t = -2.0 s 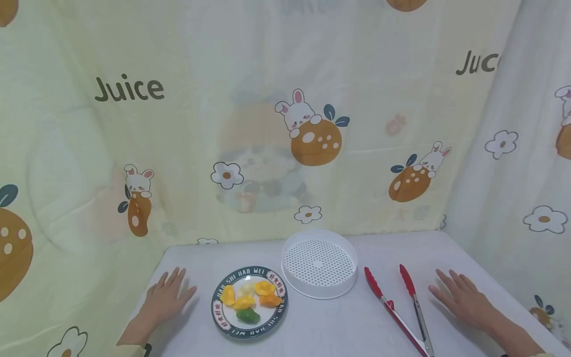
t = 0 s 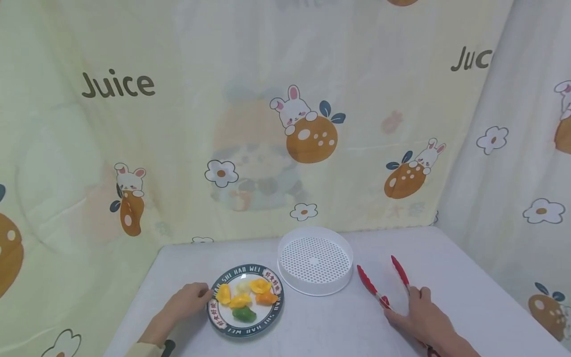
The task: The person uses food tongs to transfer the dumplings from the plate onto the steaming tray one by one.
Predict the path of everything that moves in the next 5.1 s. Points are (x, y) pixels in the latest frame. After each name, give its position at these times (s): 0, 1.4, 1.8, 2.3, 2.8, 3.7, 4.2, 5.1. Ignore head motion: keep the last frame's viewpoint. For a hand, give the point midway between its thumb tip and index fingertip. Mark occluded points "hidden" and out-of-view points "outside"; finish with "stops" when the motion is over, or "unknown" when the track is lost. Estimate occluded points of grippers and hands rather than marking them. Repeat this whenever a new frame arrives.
red-tipped metal tongs: (393, 305) (339, 303) (320, 309) (305, 307) (296, 302) (296, 303) (296, 305) (310, 283)
orange dumpling: (266, 298) (266, 298) (266, 298) (266, 298) (266, 298) (263, 299) (263, 299) (275, 270)
right hand: (402, 301) (346, 299) (330, 303) (313, 304) (308, 302) (308, 305) (309, 307) (319, 283)

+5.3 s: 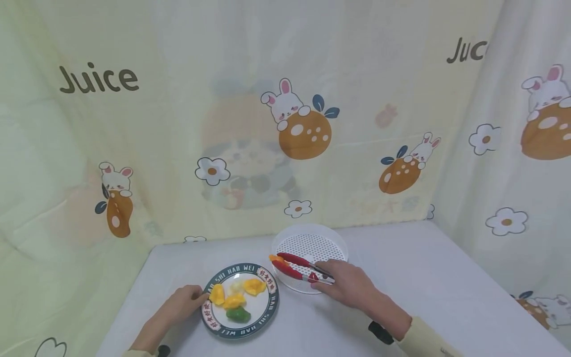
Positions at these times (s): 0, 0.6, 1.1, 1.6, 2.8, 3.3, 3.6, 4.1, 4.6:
red-tipped metal tongs: (311, 275) (328, 264) (329, 263) (325, 261) (286, 301) stops
orange dumpling: (277, 259) (303, 252) (306, 254) stops
right hand: (322, 274) (339, 267) (343, 268) (339, 262) (297, 296) stops

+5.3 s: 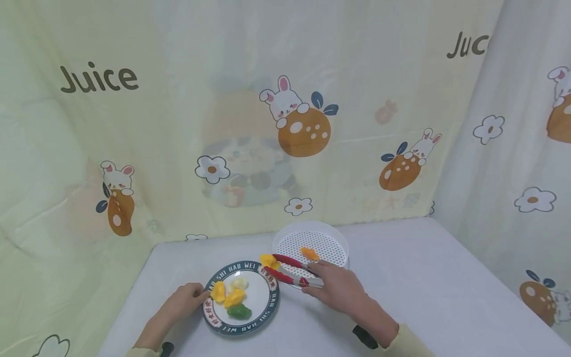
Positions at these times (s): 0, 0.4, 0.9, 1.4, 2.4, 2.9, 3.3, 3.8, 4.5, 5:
red-tipped metal tongs: (302, 277) (310, 269) (313, 262) (312, 263) (313, 262) (293, 291) (286, 301) (274, 317) (274, 317) (284, 314)
yellow dumpling: (269, 261) (280, 252) (288, 251) stops
right hand: (313, 277) (322, 269) (325, 266) (323, 267) (327, 261) (306, 287) (299, 296) (287, 315) (284, 318) (293, 314)

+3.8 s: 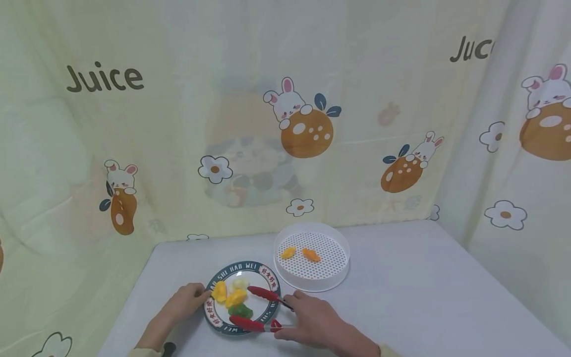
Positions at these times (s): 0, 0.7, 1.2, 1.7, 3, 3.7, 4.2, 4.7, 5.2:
red-tipped metal tongs: (276, 317) (275, 317) (285, 314) (303, 294) (326, 269) (304, 283) (282, 291) (271, 292) (269, 292)
green dumpling: (240, 310) (239, 310) (245, 304) (262, 280) (298, 265) stops
right hand: (289, 315) (285, 319) (295, 315) (311, 296) (339, 271) (316, 279) (294, 287) (284, 290) (280, 292)

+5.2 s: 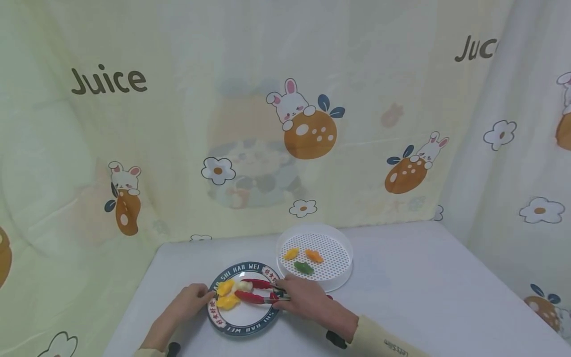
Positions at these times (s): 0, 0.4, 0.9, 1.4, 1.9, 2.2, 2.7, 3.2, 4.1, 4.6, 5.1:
red-tipped metal tongs: (272, 294) (273, 293) (278, 287) (310, 266) (338, 249) (341, 247) (341, 250) (342, 249) (307, 273) (289, 293) (271, 309)
white dumpling: (244, 287) (245, 286) (252, 278) (281, 254) (314, 237) (320, 238) (323, 242) stops
right hand: (283, 294) (283, 293) (293, 286) (320, 267) (347, 253) (352, 252) (354, 254) (355, 253) (322, 270) (302, 288) (284, 302)

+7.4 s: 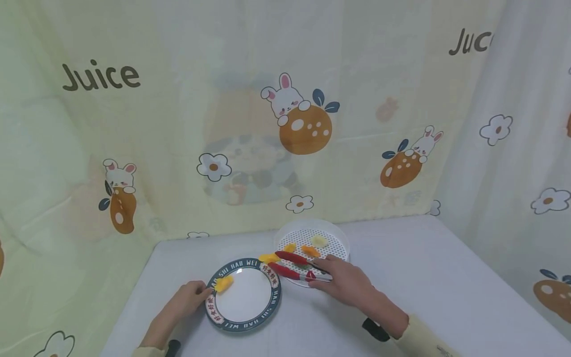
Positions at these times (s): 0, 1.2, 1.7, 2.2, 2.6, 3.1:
red-tipped metal tongs: (310, 272) (330, 259) (300, 264) (266, 298) (259, 295) (257, 293)
yellow dumpling: (269, 258) (302, 250) stops
right hand: (319, 271) (341, 261) (312, 262) (278, 289) (271, 289) (268, 290)

